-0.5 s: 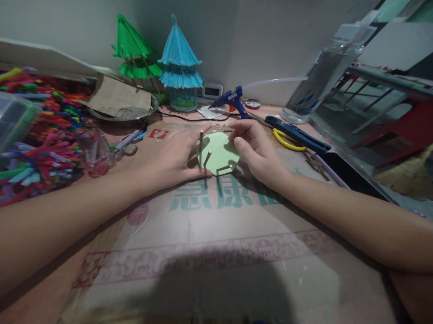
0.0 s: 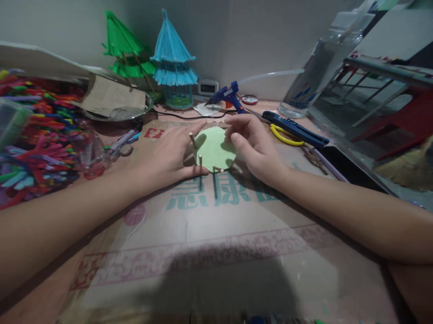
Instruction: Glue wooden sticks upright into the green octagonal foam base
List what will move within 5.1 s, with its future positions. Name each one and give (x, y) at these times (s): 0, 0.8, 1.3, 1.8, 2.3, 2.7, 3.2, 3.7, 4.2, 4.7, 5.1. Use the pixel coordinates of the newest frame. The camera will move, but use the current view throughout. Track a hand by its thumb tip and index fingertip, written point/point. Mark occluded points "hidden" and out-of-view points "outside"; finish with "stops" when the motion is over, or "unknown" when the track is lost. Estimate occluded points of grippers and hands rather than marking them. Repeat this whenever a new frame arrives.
left hand: (212, 170)/(213, 123) (209, 168)/(208, 141) (203, 154)/(201, 133) (201, 147)/(197, 153) (199, 150)/(197, 148) (202, 151)/(198, 155) (199, 149)/(194, 154) (197, 148)/(197, 145) (190, 151)/(199, 146) (192, 154)/(204, 137) (198, 165)/(206, 146)
right hand: (231, 133)/(224, 124) (223, 142)/(218, 133) (223, 146)/(216, 139) (221, 149)/(215, 143) (220, 150)/(214, 142) (220, 150)/(214, 141) (220, 149)/(215, 140) (221, 149)/(216, 136) (221, 152)/(215, 140) stops

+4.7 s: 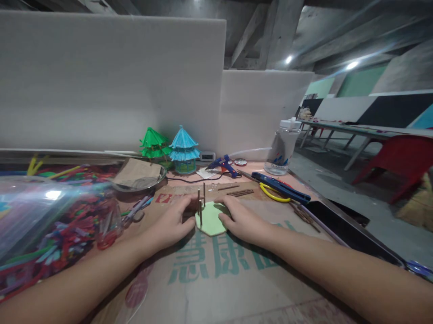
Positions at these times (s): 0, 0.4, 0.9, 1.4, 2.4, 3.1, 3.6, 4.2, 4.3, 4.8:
left hand: (194, 218)/(204, 201) (199, 228)/(205, 209) (203, 227)/(204, 209) stops

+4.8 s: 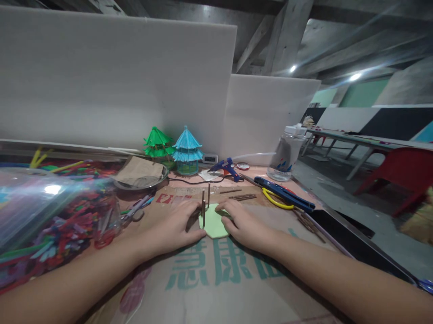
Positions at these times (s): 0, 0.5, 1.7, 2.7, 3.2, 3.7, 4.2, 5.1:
left hand: (206, 230)/(205, 214) (197, 219)/(205, 207) (190, 213)/(193, 211) (197, 218)/(200, 205) (192, 214)/(198, 194) (187, 214)/(193, 202) (199, 230)/(208, 232) (211, 240)/(204, 255)
right hand: (224, 218)/(216, 213) (224, 218)/(216, 213) (223, 218)/(216, 211) (248, 196)/(242, 196) (239, 198)/(236, 200) (239, 199)/(236, 200) (238, 199)/(238, 200) (215, 244)/(215, 245)

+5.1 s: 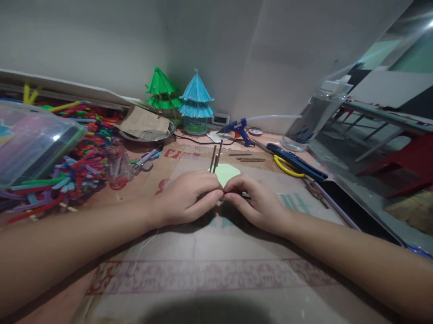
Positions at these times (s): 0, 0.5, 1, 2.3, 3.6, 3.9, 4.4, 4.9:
brown wooden stick: hidden (228, 204) (234, 190) (233, 182) (233, 183) (232, 187) (232, 193) (230, 195)
left hand: (223, 193)/(214, 204) (218, 203)/(222, 206) (226, 205)/(233, 202) (222, 192)/(221, 199) (229, 201)/(221, 199) (220, 202)/(233, 200) (223, 198)/(232, 191) (229, 199)/(228, 199)
right hand: (226, 196)/(226, 197) (233, 200)/(225, 200) (229, 194)/(225, 203) (229, 180)/(229, 189) (228, 193)/(230, 198) (226, 196)/(219, 175) (250, 165)/(240, 164) (245, 139)/(248, 132)

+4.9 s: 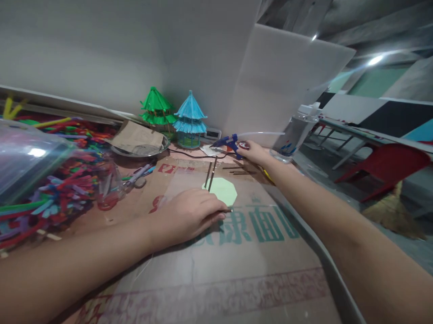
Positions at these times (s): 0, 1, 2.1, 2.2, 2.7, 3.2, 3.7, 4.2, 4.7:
brown wooden stick: (227, 211) (217, 192) (214, 186) (214, 186) (213, 187) (214, 186) (214, 185) (218, 193) (220, 196)
blue hot glue gun: (229, 142) (269, 133) (261, 163) (261, 164) (259, 164) (259, 165) (260, 164) (245, 135) (229, 143)
left hand: (226, 216)/(225, 215) (216, 198)/(217, 205) (214, 193)/(212, 201) (213, 192)/(210, 201) (213, 192)/(209, 202) (214, 193)/(210, 201) (213, 191)/(211, 200) (219, 199)/(214, 208) (220, 203)/(214, 211)
right hand: (236, 153)/(239, 146) (253, 151)/(251, 145) (252, 178)/(258, 178) (253, 177)/(258, 179) (253, 178)/(253, 179) (253, 177)/(251, 179) (254, 179)/(258, 184) (237, 141)/(238, 146) (226, 150)/(229, 151)

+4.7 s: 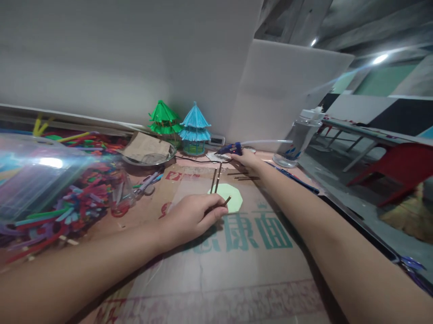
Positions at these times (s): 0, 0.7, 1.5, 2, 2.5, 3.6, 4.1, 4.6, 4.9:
green octagonal foam base: (227, 198) (227, 198) (227, 198) (226, 202) (223, 204) stops
brown wooden stick: (225, 202) (224, 194) (231, 194) (235, 194) (236, 199) (231, 202) stops
left hand: (225, 209)/(220, 217) (231, 204)/(226, 218) (205, 174)/(195, 194) (220, 203)/(215, 192) (223, 211)/(215, 199) (220, 217)/(215, 201) stops
right hand: (230, 156)/(233, 157) (250, 175)/(244, 177) (242, 188)/(234, 187) (231, 193)/(233, 202) (232, 197)/(230, 204) (226, 201)/(229, 206) stops

